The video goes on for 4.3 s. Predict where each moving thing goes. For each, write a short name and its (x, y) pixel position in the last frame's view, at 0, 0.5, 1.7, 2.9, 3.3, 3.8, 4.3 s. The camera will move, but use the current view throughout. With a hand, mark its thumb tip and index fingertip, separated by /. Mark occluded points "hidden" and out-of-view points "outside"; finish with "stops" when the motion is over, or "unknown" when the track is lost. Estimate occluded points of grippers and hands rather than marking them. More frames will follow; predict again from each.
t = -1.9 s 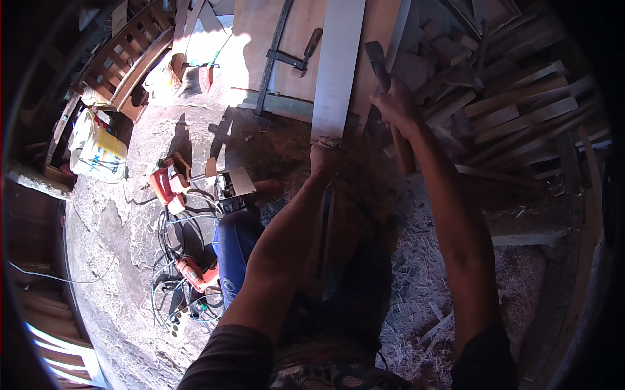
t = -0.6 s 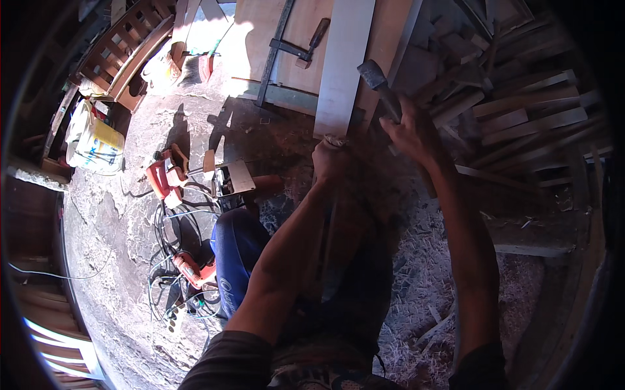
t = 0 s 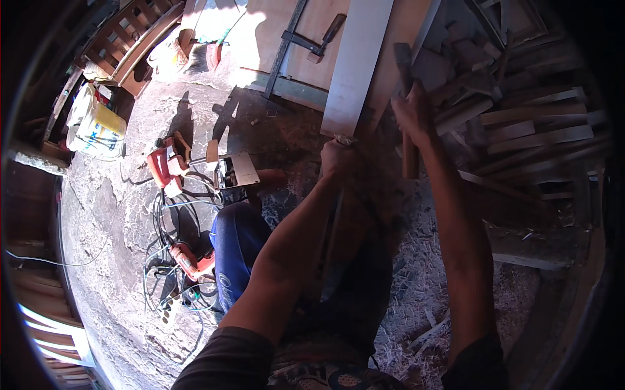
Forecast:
hatchet with wooden handle: (406, 90) (392, 104) (402, 99) (381, 157) (366, 173) (375, 191) (361, 181)
chisel with mushroomed wooden handle: (342, 144) (337, 147) (331, 157) (334, 165) (330, 175) (338, 187) (334, 180)
left hand: (354, 145)/(349, 149) (357, 149)/(350, 154) (345, 159)/(337, 161) (348, 165)/(339, 166) (345, 171)/(338, 174) (360, 195)/(360, 192) (353, 186)/(356, 185)
right hand: (390, 115)/(392, 105) (388, 122)/(391, 111) (394, 117)/(396, 108) (386, 167)/(384, 149) (378, 182)/(375, 163) (374, 204)/(380, 177) (368, 187)/(372, 160)

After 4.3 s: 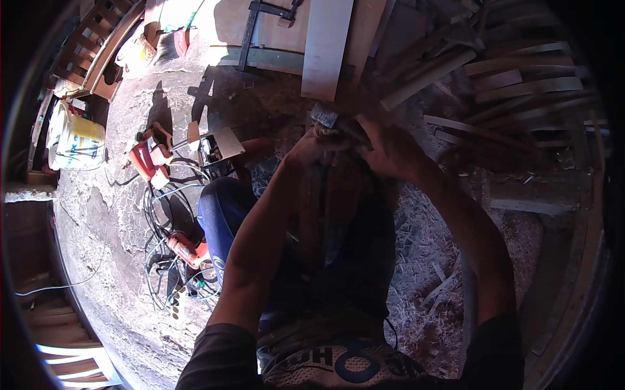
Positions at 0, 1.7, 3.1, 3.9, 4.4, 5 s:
hatchet with wooden handle: (353, 133) (358, 137) (382, 214) (385, 172) stops
chisel with mushroomed wooden handle: (324, 136) (323, 142) (245, 139) (262, 113) (274, 115) (252, 110)
left hand: (345, 140)/(348, 139) (338, 140)/(334, 142) (240, 108)/(242, 119) (292, 102)/(285, 100) (299, 107)/(291, 101) (276, 104)/(270, 111)
right hand: (361, 139)/(362, 110) (374, 140)/(370, 123) (375, 231)/(387, 214) (381, 186)/(387, 170) (331, 175)/(334, 147) (330, 142)/(331, 120)

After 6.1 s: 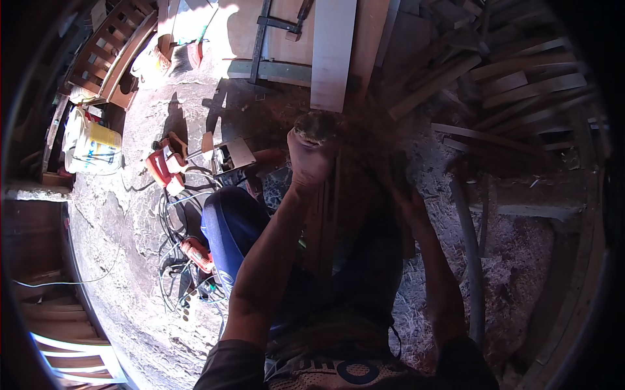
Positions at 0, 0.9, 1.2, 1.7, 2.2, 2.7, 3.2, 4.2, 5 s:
hatchet with wooden handle: (401, 185) (340, 180) (394, 186) (409, 206) (412, 174) (389, 91) (379, 67) (386, 40) (369, 96)
chisel with mushroomed wooden handle: (315, 135) (210, 150) (298, 125) (318, 112) (343, 118) (341, 106) (338, 105) (339, 113) (336, 118)
left hand: (346, 125)/(341, 134) (228, 124)/(233, 127) (323, 119)/(323, 123) (346, 110)/(345, 113) (365, 117)/(363, 108) (360, 106)/(357, 101) (355, 106)/(353, 105) (351, 111)/(344, 114) (351, 117)/(349, 117)
right hand: (395, 194)/(398, 184) (338, 192)/(344, 174) (376, 192)/(388, 174) (389, 215)/(400, 195) (392, 190)/(408, 161) (374, 116)/(381, 77) (371, 100)/(366, 65) (372, 56)/(376, 36) (382, 105)/(368, 85)

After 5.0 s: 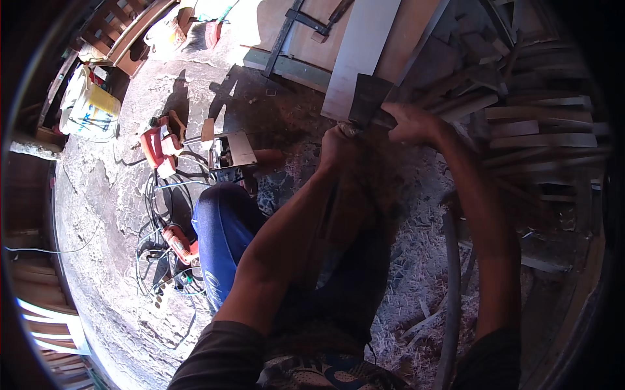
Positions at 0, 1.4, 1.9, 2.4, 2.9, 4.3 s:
hatchet with wooden handle: (384, 117) (409, 103) (413, 58) (410, 51) (420, 57) (400, 215)
chisel with mushroomed wooden handle: (346, 133) (346, 134) (341, 130) (338, 135) (337, 143) (375, 129)
left hand: (362, 135)/(359, 134) (363, 132)/(345, 131) (354, 134)/(352, 133) (354, 140)/(350, 141) (355, 146)/(353, 147) (407, 155)/(401, 152)
right hand: (396, 129)/(386, 106) (402, 119)/(403, 90) (406, 77)/(406, 55) (402, 70)/(407, 53) (413, 77)/(418, 64) (390, 224)/(398, 204)

